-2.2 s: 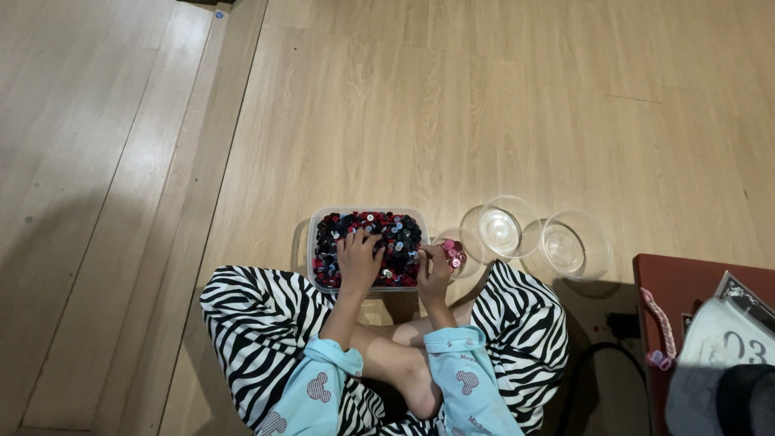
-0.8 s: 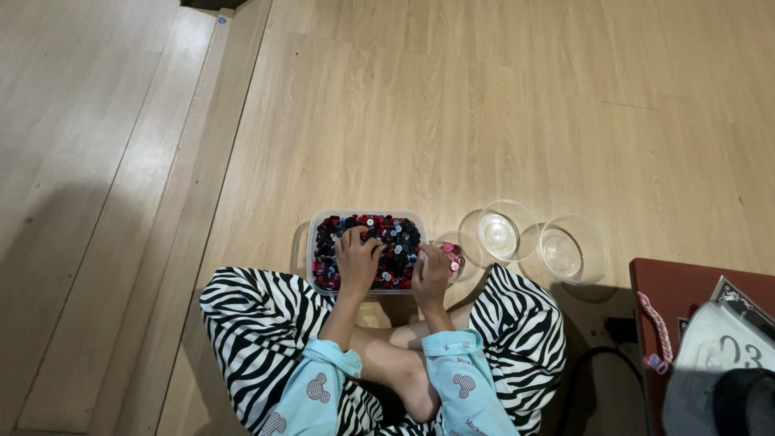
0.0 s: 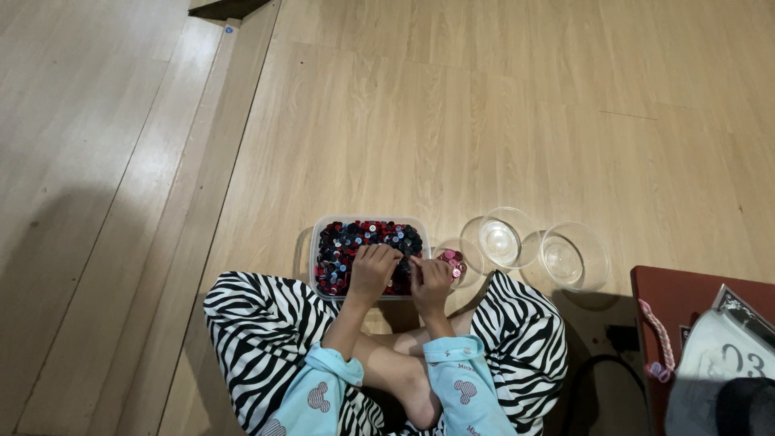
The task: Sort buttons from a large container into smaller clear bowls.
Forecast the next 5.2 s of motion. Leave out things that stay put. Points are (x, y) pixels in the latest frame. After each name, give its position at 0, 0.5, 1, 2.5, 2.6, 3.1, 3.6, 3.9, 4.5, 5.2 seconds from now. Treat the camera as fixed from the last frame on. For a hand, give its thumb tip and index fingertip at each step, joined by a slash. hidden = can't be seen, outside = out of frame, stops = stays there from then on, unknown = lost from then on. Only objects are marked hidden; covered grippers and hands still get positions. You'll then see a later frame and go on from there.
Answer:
pink button: hidden hidden hidden (396, 256) (395, 265) (413, 264) hidden hidden hidden hidden
pink button: hidden hidden hidden hidden hidden hidden hidden (390, 265) (423, 261) hidden
left hand: (401, 256)/(395, 257) (396, 255)/(396, 241) (393, 269)/(394, 250) (391, 255)/(390, 243) (390, 258)/(391, 244) (384, 256)/(393, 254) (390, 265)/(395, 258) (392, 271)/(386, 266) (377, 253)/(371, 251) (379, 251)/(379, 248)
right hand: (411, 261)/(411, 257) (424, 261)/(431, 281) (392, 273)/(402, 287) (399, 267)/(400, 257) (402, 265)/(407, 248) (407, 266)/(411, 266) (427, 261)/(431, 275) (406, 264)/(414, 277) (418, 262)/(422, 270) (403, 265)/(412, 284)

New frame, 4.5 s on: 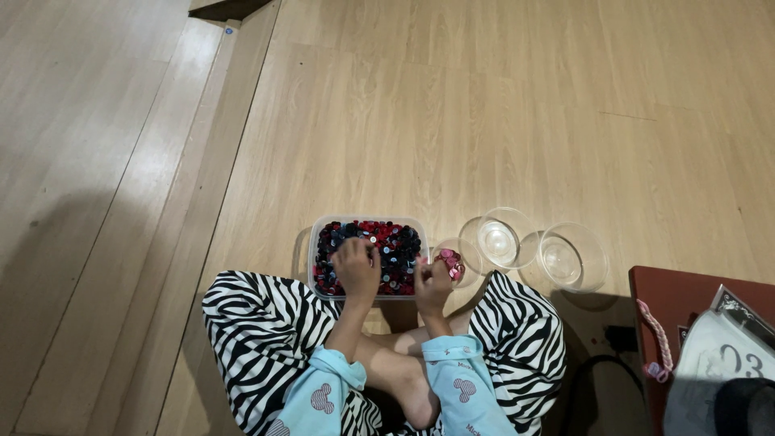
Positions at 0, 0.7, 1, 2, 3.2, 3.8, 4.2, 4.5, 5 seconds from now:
pink button: hidden hidden hidden hidden (382, 248) (415, 262) (417, 258) hidden hidden
red button: hidden hidden hidden hidden hidden (406, 258) (406, 258) (422, 258) hidden
left hand: (377, 251)/(371, 249) (379, 250)/(378, 246) (363, 246)/(364, 232) (388, 259)/(389, 245) (385, 253)/(386, 242) (407, 264)/(408, 260) (405, 259)/(400, 262) (401, 255)/(395, 257) (397, 258)/(401, 234)
right hand: (417, 260)/(422, 269) (403, 263)/(412, 282) (404, 263)/(411, 281) (402, 264)/(410, 282) (401, 264)/(407, 266) (416, 260)/(412, 274) (417, 257)/(413, 264) (413, 259)/(418, 258) (415, 263)/(419, 277)

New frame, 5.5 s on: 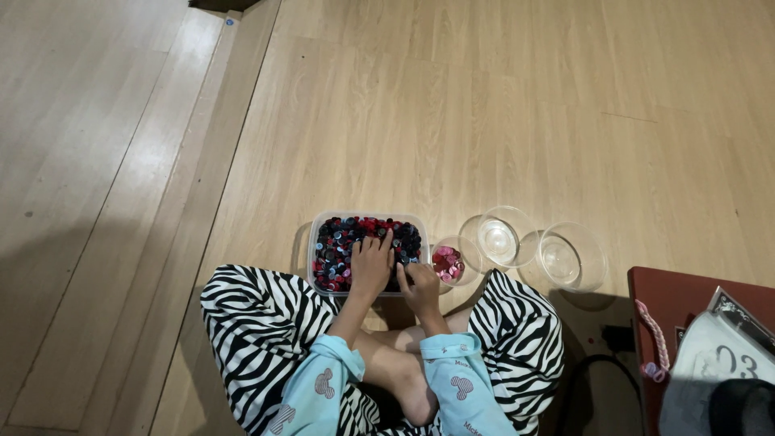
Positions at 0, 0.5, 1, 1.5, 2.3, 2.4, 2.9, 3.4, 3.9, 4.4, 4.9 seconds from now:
left hand: (392, 250)/(391, 231) (389, 247)/(393, 244) (369, 251)/(346, 238) (379, 247)/(374, 243) (381, 251)/(381, 246) (379, 249)/(380, 244) (390, 267)/(352, 233) (389, 254)/(386, 239) (363, 248)/(365, 228) (389, 248)/(392, 229) (397, 250)/(403, 245)
right hand: (397, 265)/(406, 280) (408, 261)/(414, 244) (418, 257)/(423, 264) (411, 257)/(416, 276) (400, 260)/(402, 257) (403, 257)/(405, 257) (440, 254)/(452, 248) (421, 257)/(429, 246) (403, 262)/(401, 249) (406, 260)/(409, 260) (427, 255)/(439, 247)

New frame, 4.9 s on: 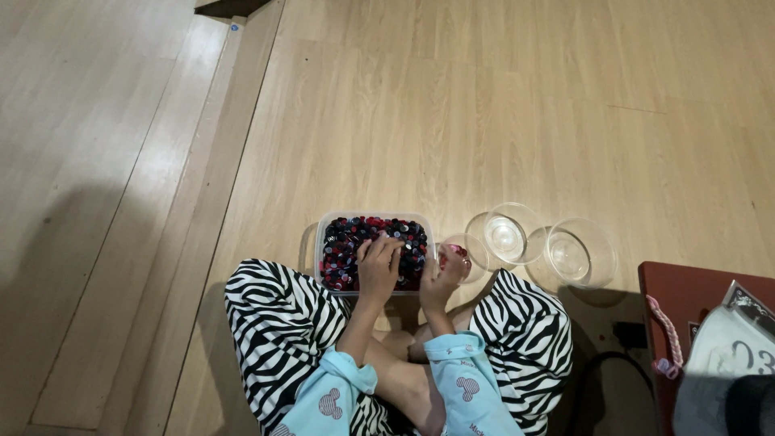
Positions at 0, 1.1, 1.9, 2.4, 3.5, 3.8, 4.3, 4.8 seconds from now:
red button: hidden hidden hidden hidden (379, 259) (395, 266) hidden hidden
left hand: (399, 249)/(404, 243) (378, 265)/(362, 250) (401, 261)/(394, 255) (361, 261)/(357, 257) (383, 259)/(377, 261) (397, 268)/(394, 267) (395, 269)/(396, 267) (381, 292)/(372, 284)
right hand: (429, 253)/(441, 245) (437, 260)/(456, 245) (407, 260)/(406, 254) (395, 267)/(402, 262) (401, 273)/(414, 276) (437, 262)/(440, 264) (412, 265)/(413, 266) (419, 259)/(416, 244)

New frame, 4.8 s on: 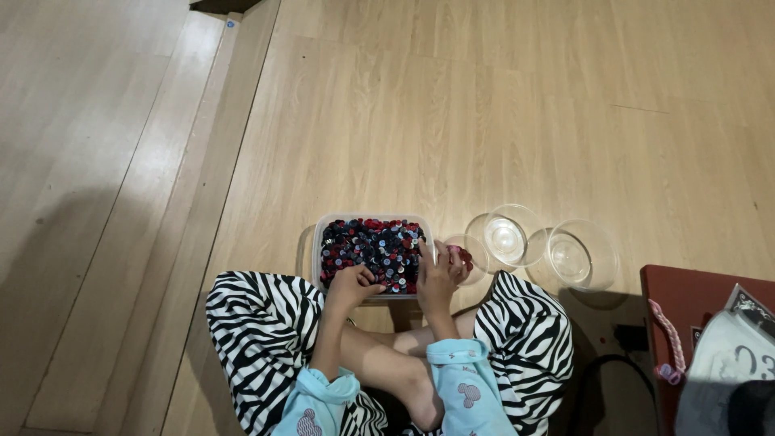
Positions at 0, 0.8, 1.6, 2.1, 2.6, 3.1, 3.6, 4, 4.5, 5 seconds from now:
red button: hidden (374, 261) (377, 253) (376, 249) (392, 262) hidden hidden hidden hidden hidden
left hand: (382, 290)/(373, 282) (371, 254)/(377, 253) (375, 253)/(378, 246) (373, 253)/(376, 242) (392, 270)/(396, 249) (371, 263)/(376, 245) (381, 283)/(382, 274) (371, 267)/(375, 265) (366, 270)/(365, 265) (360, 258)/(364, 261)
right hand: (421, 257)/(417, 242) (438, 258)/(441, 257) (406, 265)/(404, 250) (425, 260)/(424, 249) (400, 266)/(402, 265) (410, 262)/(420, 267) (404, 270)/(411, 276) (432, 280)/(431, 285) (391, 341)/(392, 315) (400, 339)/(401, 315)

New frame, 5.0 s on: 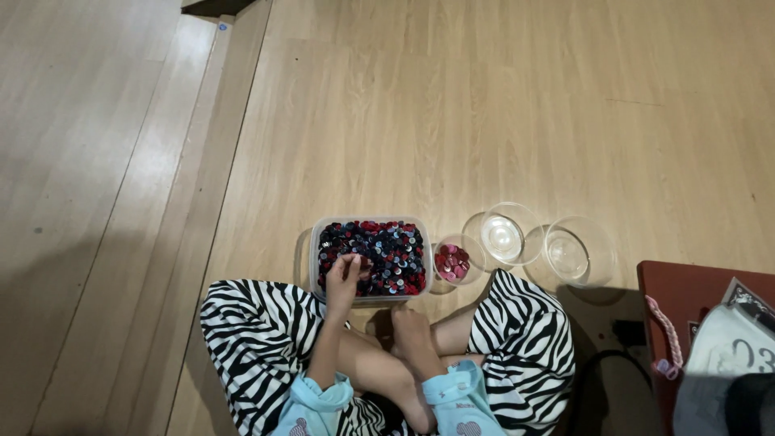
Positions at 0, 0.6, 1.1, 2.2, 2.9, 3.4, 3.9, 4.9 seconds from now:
dark red button: (360, 259) (398, 279) hidden hidden hidden hidden hidden hidden
left hand: (357, 258)/(361, 260) (397, 278)/(400, 278) (372, 276)/(364, 270) (389, 282)/(389, 274) (368, 284)/(371, 277) (367, 272)/(364, 262) (361, 266)/(361, 256) (388, 281)/(386, 257)
right hand: (399, 337)/(400, 313) (413, 284)/(427, 273) (450, 273)/(477, 261) (414, 289)/(414, 281) (441, 279)/(457, 260) (432, 281)/(435, 266) (422, 283)/(418, 271) (396, 291)/(403, 272)

